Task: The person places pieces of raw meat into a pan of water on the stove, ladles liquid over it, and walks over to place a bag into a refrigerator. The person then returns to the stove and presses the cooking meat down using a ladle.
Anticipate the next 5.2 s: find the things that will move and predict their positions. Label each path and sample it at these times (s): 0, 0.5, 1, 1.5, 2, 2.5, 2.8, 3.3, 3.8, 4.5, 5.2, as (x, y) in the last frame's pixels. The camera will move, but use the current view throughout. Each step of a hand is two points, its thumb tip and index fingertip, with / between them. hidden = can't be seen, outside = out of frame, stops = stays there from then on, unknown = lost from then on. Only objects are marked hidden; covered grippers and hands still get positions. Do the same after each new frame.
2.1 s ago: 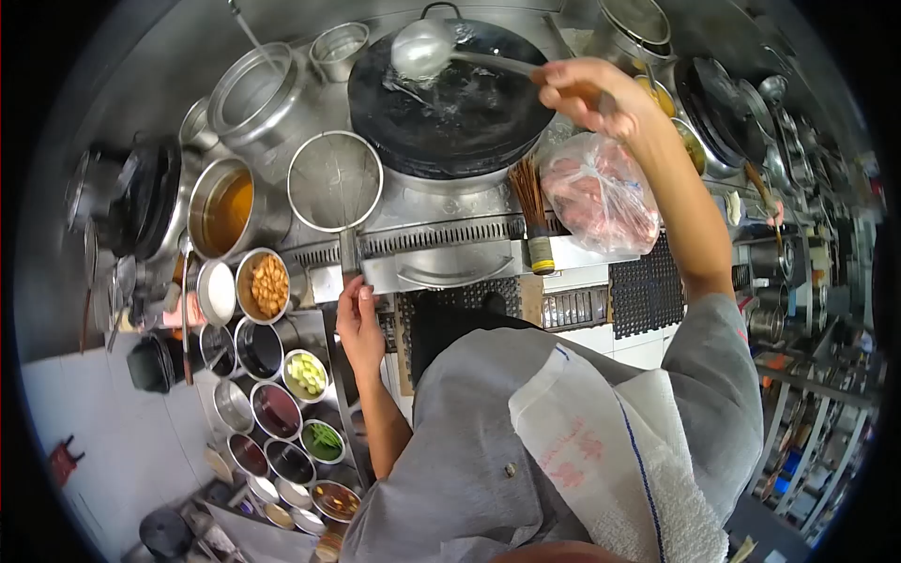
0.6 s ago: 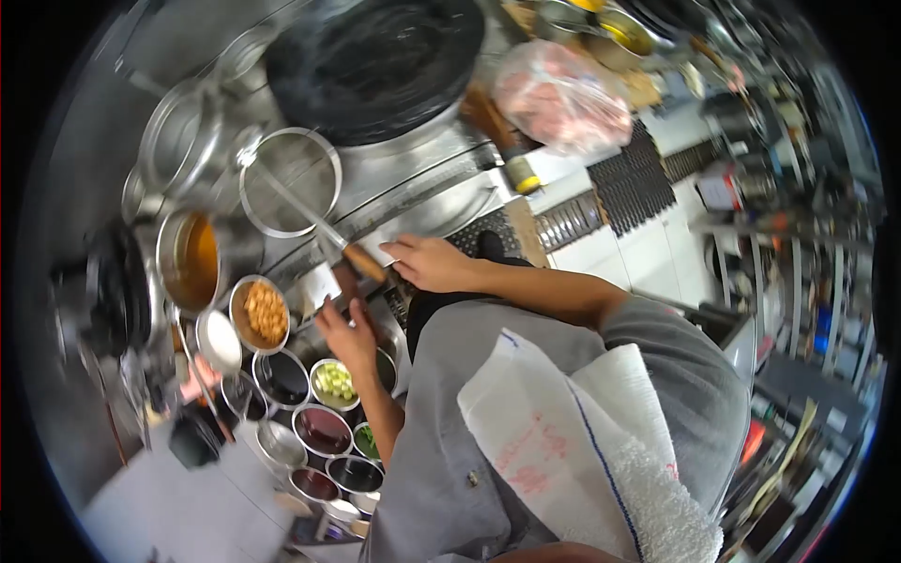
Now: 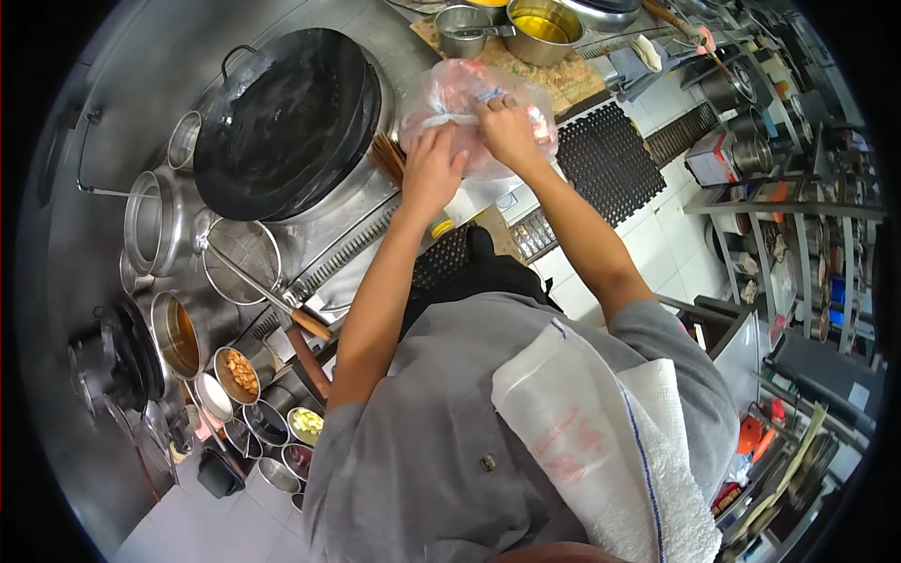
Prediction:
clear plastic bag of raw meat: (476, 118) (513, 100) (517, 108) (518, 114) (519, 110) (497, 106) (496, 108) (494, 115) (492, 108) (509, 103) (503, 109)
left hand: (462, 150)/(455, 130) (440, 103)/(435, 91) (441, 90)/(434, 75) (449, 74)/(453, 59) (430, 64)/(431, 54) (467, 113)/(460, 99) (451, 104)/(448, 102) (454, 95)/(443, 109) (460, 110)/(441, 129) (532, 168)/(519, 169) (539, 178)/(522, 171)
right hand: (486, 122)/(479, 108) (477, 120)/(459, 109) (461, 133)/(448, 121) (484, 172)/(486, 169) (508, 196)/(505, 191) (503, 122)/(500, 101) (513, 129)/(506, 114) (505, 109)/(495, 95) (501, 100)/(479, 92) (500, 87)/(474, 85) (525, 116)/(509, 116)

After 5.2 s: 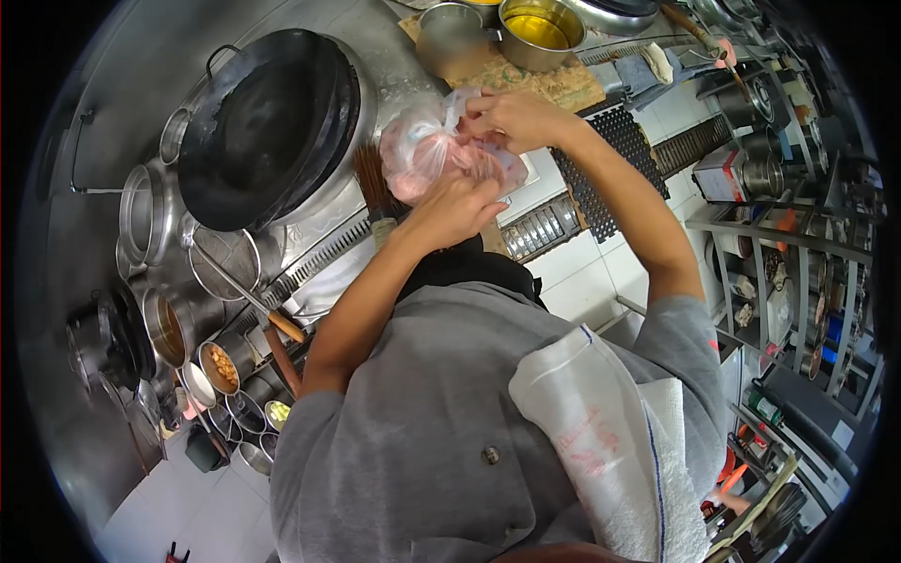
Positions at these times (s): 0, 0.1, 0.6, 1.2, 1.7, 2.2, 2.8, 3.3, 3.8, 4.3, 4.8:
clear plastic bag of raw meat: (449, 148) (448, 149) (461, 152) (456, 169) (460, 151) (453, 150) (444, 155) (457, 151) (438, 154) stops
left hand: (504, 210)/(485, 201) (495, 203)/(479, 196) (435, 118)/(432, 107) (440, 125)/(435, 121) (435, 82)/(423, 84) (422, 82)/(411, 90) (415, 94)/(404, 96) (446, 70)/(438, 59) (417, 132)/(410, 132) (393, 133)/(381, 144) (398, 169)/(395, 162)
right hand: (500, 135)/(480, 135) (507, 139)/(491, 138) (506, 158)/(506, 151) (522, 198)/(528, 192) (509, 204)/(516, 199) (468, 162)/(475, 161) (475, 137)/(472, 152) (468, 87)/(478, 99) (432, 121)/(444, 117) (474, 153)/(479, 150) (423, 139)/(402, 133)

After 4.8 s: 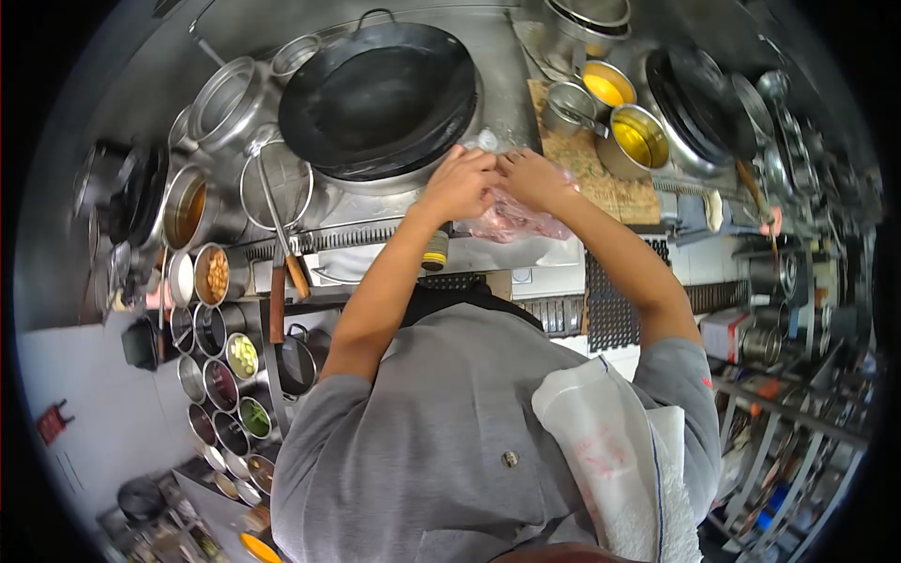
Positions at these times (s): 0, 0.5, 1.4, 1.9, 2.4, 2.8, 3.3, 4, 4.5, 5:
oval piece of raw meat: hidden (431, 106) (350, 92) stops
narrow piece of raw meat: hidden hidden hidden hidden hidden (420, 88) (346, 112) stops
left hand: (488, 194)/(489, 187) (495, 202)/(501, 188) (522, 185)/(527, 176) (524, 185)/(532, 172) (523, 183)/(527, 168) (509, 186)/(519, 174) (506, 181)/(513, 171) (511, 174)/(516, 165) (504, 181)/(515, 167) (511, 187)/(519, 170)
right hand: (513, 183)/(499, 170) (475, 113)/(449, 87) (539, 187)/(546, 163) (552, 185)/(548, 162) (565, 170)/(572, 166) (453, 85)/(455, 72) (526, 133)/(519, 126) (558, 199)/(546, 177) (570, 198)/(548, 171) (484, 83)/(498, 64)

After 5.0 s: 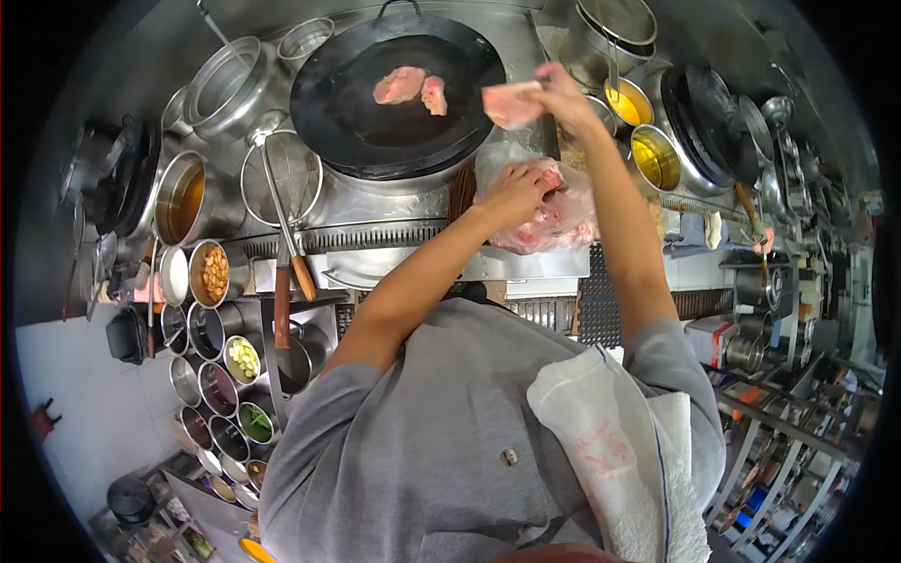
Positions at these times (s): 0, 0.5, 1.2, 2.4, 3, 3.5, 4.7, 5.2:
rounded piece of raw meat: (511, 104) (389, 62) stops
small scrap of raw meat: hidden (468, 141) (468, 141) (468, 141) (488, 135) (444, 101) stops
left hand: (538, 203)/(546, 186) (526, 194)/(545, 189) (522, 192)/(531, 180) (507, 205)/(510, 188) (499, 211)/(499, 198) (503, 202)/(509, 184) (510, 195)/(514, 189) (515, 202)/(519, 187)
right hand: (522, 95)/(535, 75) (554, 142)/(556, 141) (529, 188)/(531, 157) (482, 137)/(485, 137) (485, 137)/(497, 141) (549, 175)/(541, 166) (552, 196)/(553, 180) (559, 186)/(562, 170)

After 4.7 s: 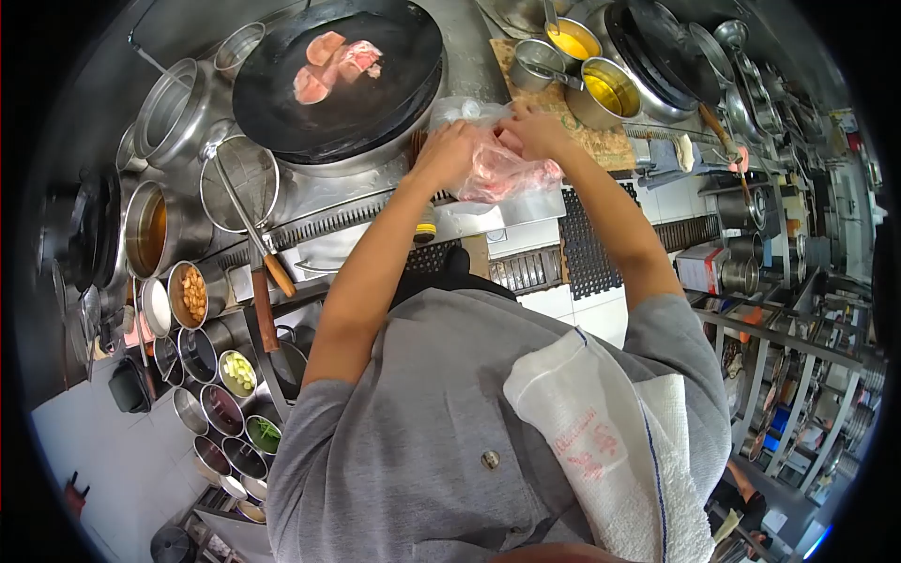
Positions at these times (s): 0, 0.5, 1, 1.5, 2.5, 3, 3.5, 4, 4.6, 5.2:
pale chunk of raw meat: hidden hidden (388, 89) (342, 83) stops
fatty piece of raw meat: hidden hidden hidden hidden hidden (412, 78) (340, 101) stops
small chunk of raw meat: hidden hidden hidden hidden hidden hidden hidden (482, 123) (386, 60) (386, 60)
left hand: (466, 145)/(469, 138) (472, 150)/(474, 136) (466, 164)/(471, 150) (452, 176)/(471, 162) (455, 173)/(467, 161) (458, 180)/(466, 166) (452, 158)/(461, 146) (457, 149)/(468, 131) (447, 165)/(460, 149) (453, 155)/(463, 143)
right hand: (511, 140)/(508, 124) (515, 128)/(515, 112) (401, 90)/(384, 69) (478, 161)/(484, 142) (465, 140)/(464, 127) (419, 86)/(402, 62) (470, 152)/(466, 150) (480, 125)/(478, 117) (463, 84)/(474, 82) (482, 147)/(483, 143)

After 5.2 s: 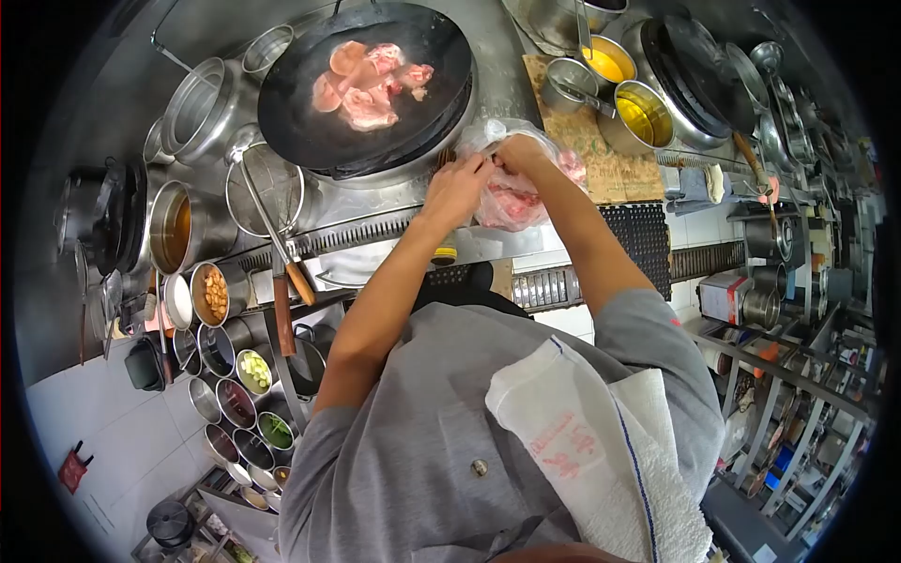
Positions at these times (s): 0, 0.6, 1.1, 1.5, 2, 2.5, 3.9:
reddish piece of raw meat: hidden (513, 147) (417, 101) (400, 98) stops
left hand: (476, 182)/(487, 171) (482, 184)/(488, 170) (480, 195)/(490, 180) (494, 189)/(500, 177) (484, 192)/(489, 179) (495, 194)/(501, 182) (494, 180)/(487, 173)
right hand: (509, 169)/(511, 164) (518, 143)/(524, 132) (433, 86)/(434, 76) (498, 170)/(498, 161) (487, 154)/(491, 155) (497, 144)/(501, 147) (532, 171)/(522, 148)

